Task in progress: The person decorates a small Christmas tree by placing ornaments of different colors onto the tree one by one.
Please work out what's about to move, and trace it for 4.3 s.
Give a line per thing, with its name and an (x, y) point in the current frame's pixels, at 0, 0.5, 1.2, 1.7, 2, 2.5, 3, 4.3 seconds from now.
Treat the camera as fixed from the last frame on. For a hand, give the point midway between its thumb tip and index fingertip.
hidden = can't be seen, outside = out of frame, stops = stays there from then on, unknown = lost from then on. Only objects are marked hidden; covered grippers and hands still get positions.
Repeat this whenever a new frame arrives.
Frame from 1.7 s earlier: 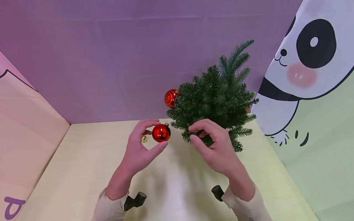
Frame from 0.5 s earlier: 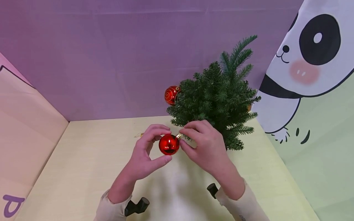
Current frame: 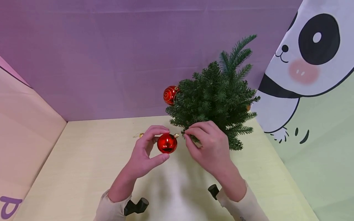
shiny plain red bauble: (167, 144) (168, 137) (176, 127) (179, 129) (182, 123) stops
left hand: (165, 141) (166, 135) (175, 118) (178, 114) (175, 110) (175, 106) (177, 106) (178, 107)
right hand: (181, 133) (183, 124) (183, 112) (181, 113) (182, 109) (184, 105) stops

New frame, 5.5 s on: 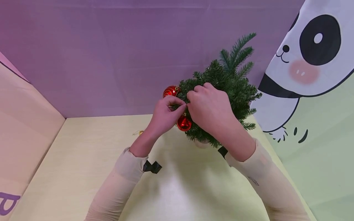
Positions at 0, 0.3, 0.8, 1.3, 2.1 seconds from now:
left hand: (181, 106) (180, 107) (164, 114) (146, 125) (128, 134)
right hand: (186, 104) (193, 102) (247, 81) (252, 84) (240, 86)

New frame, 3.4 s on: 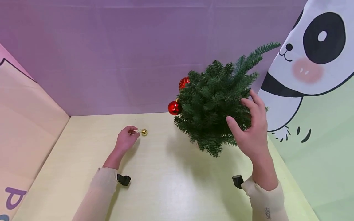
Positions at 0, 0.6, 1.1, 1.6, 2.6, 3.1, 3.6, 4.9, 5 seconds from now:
small gold bauble: (144, 132) (144, 132) (144, 132) (143, 137) (141, 146) (144, 145) (149, 147) (177, 156) (180, 157)
left hand: (134, 131) (127, 143) (131, 146) (138, 146) (133, 148) (136, 146) (141, 147) (161, 152) (164, 153)
right hand: (228, 110) (228, 115) (231, 116) (231, 116) (232, 118) (231, 117) (231, 115) (216, 138) (209, 144)

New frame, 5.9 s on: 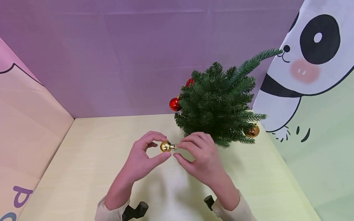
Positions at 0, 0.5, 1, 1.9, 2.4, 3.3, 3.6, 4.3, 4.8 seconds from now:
small gold bauble: (165, 147) (167, 148) (166, 147) (193, 144) (188, 157) (183, 148) (184, 148) (187, 135) (195, 123)
left hand: (164, 146) (166, 148) (165, 147) (170, 144) (177, 143) (179, 139) (178, 136) (181, 125) (188, 112)
right hand: (171, 149) (172, 147) (176, 144) (180, 142) (179, 141) (180, 139) (181, 139) (189, 125) (198, 111)

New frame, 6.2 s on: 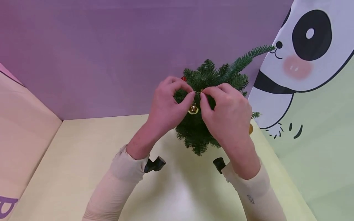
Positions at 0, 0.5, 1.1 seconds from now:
left hand: (188, 95) (187, 99) (185, 102)

